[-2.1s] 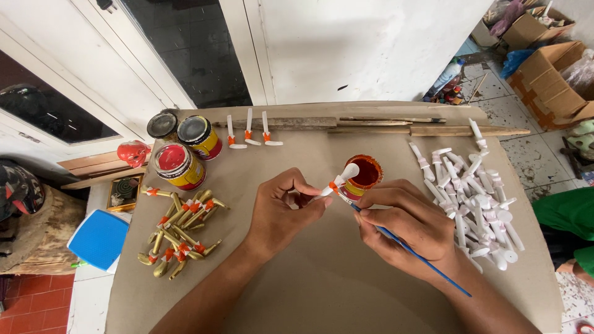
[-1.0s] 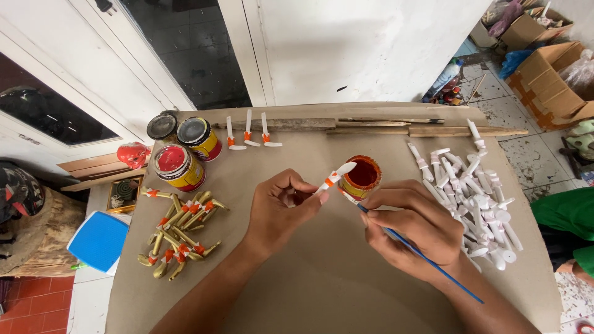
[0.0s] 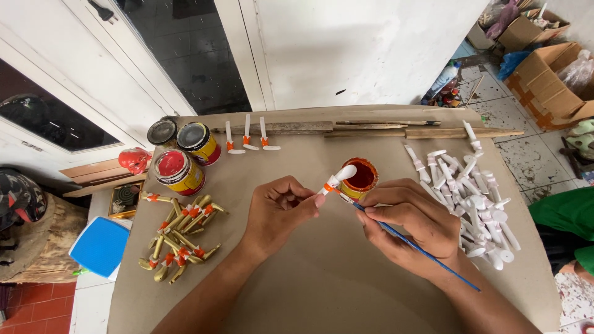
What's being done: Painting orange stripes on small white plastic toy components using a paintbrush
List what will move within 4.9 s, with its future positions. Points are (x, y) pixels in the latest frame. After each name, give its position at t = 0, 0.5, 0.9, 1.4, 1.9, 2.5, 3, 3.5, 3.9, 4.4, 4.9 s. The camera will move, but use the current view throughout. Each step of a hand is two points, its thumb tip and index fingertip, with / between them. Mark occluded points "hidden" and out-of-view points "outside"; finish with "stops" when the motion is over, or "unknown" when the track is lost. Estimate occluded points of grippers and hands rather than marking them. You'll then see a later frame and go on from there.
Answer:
white plastic toy leg with orange stripe: (333, 182) (335, 183) (333, 183) (327, 174) (331, 174) (333, 175) (369, 182) (363, 182) (332, 178) stops
thin blue paintbrush: (409, 242) (406, 243) (408, 242) (438, 189) (414, 190) (383, 170) (415, 183) (408, 181) (390, 170) (396, 167) (397, 169)
left hand: (324, 199)/(312, 207) (324, 200)/(313, 208) (323, 199)/(311, 208) (320, 191)/(314, 196) (320, 194)/(318, 185) (323, 197)/(323, 186) (357, 200)/(359, 194) (354, 203)/(354, 197) (322, 201)/(322, 191) stops
right hand: (361, 210)/(370, 212) (358, 212)/(370, 213) (361, 208)/(372, 212) (390, 168)/(402, 171) (388, 185)/(382, 180) (370, 177)/(368, 170) (404, 190)/(408, 183) (397, 187)/(402, 184) (384, 170)/(383, 170) (387, 166)/(382, 160) (387, 166)/(384, 164)

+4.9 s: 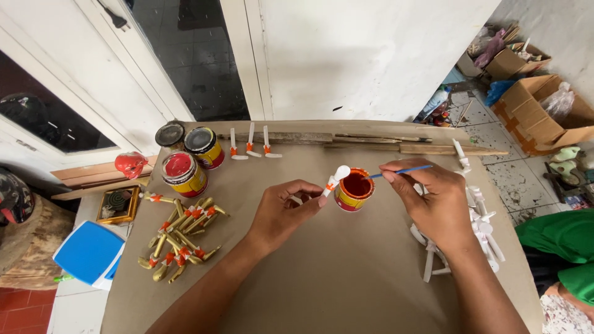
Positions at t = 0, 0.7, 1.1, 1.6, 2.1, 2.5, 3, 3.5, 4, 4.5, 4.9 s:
left hand: (325, 200)/(324, 194) (324, 194)/(324, 192) (322, 192)/(323, 190) (323, 194)/(324, 192) (324, 196)/(325, 192) (323, 195)/(324, 193) (323, 194)/(324, 193) (323, 194)/(324, 191) (323, 196)/(323, 193) (322, 196)/(323, 193) (329, 212)/(329, 207)

